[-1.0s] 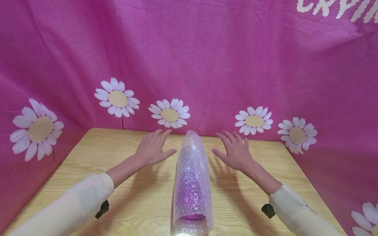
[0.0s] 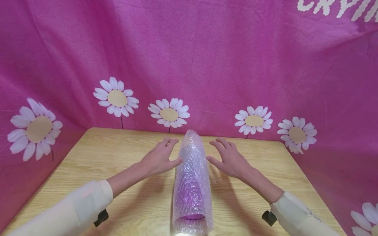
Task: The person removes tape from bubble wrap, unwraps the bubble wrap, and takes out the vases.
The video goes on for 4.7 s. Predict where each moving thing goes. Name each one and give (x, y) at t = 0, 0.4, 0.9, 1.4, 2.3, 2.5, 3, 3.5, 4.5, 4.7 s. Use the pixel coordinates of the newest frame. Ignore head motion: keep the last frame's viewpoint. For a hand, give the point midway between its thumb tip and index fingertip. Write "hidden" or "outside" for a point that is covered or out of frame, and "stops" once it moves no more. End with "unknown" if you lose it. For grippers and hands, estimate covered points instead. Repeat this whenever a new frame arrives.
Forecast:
left hand: (183, 149) (186, 152) (190, 157) (192, 159) (196, 164) stops
right hand: (210, 149) (209, 151) (208, 154) (205, 158) (202, 163) (200, 165) (197, 173) (198, 179) (203, 179) (204, 180)

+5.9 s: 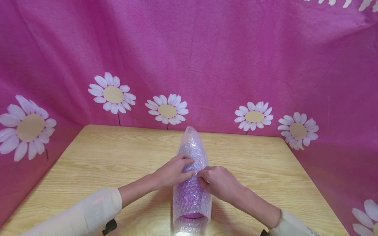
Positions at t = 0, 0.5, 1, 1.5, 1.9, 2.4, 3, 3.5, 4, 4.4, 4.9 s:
right hand: (202, 177) (202, 177) (202, 176) (202, 175) (202, 174) (204, 173) (205, 174) (207, 173) (211, 172) (214, 173) (217, 174)

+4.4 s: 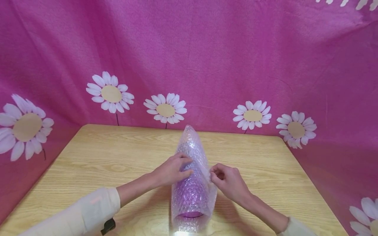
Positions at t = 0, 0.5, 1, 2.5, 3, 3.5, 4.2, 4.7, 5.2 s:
right hand: (212, 172) (215, 173) (212, 173) (199, 151) (197, 146) (194, 145) (197, 145) (198, 146) (199, 147)

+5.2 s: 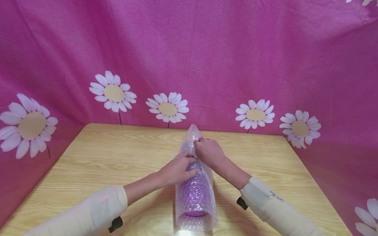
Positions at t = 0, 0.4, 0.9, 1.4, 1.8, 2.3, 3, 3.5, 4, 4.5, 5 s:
clear bubble wrap sheet: (195, 180) (195, 180) (195, 180) (195, 180) (194, 180) (194, 180) (196, 180) (198, 180) (202, 181) (205, 182) (206, 183)
right hand: (201, 146) (200, 147) (200, 146) (202, 145) (202, 144) (204, 142) (210, 142) (216, 143) (220, 147) (224, 150) (228, 152)

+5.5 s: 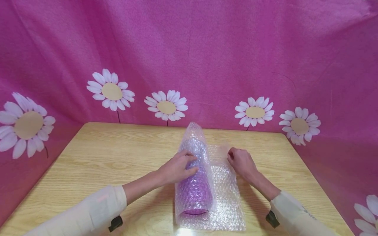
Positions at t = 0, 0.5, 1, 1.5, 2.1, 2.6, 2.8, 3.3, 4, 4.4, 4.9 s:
right hand: (230, 154) (232, 158) (232, 160) (232, 160) (232, 152) (220, 151) (213, 153) (204, 158) (201, 158) (199, 158) (197, 158)

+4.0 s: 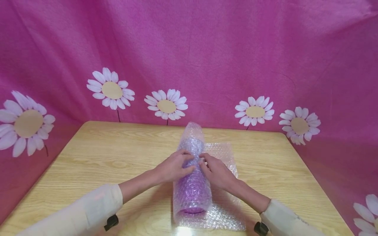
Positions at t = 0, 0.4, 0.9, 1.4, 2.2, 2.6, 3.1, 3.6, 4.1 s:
clear bubble wrap sheet: (205, 182) (204, 182) (204, 182) (202, 182) (199, 181) stops
purple glass vase: (193, 181) (191, 181) (190, 180) (187, 181) (182, 180) (180, 180) stops
left hand: (197, 160) (195, 160) (192, 160) (188, 160) (181, 160) (176, 160) (171, 161) unknown
right hand: (201, 157) (199, 158) (197, 157) (194, 157) (187, 156) (183, 155) (178, 156) (183, 154) (194, 160)

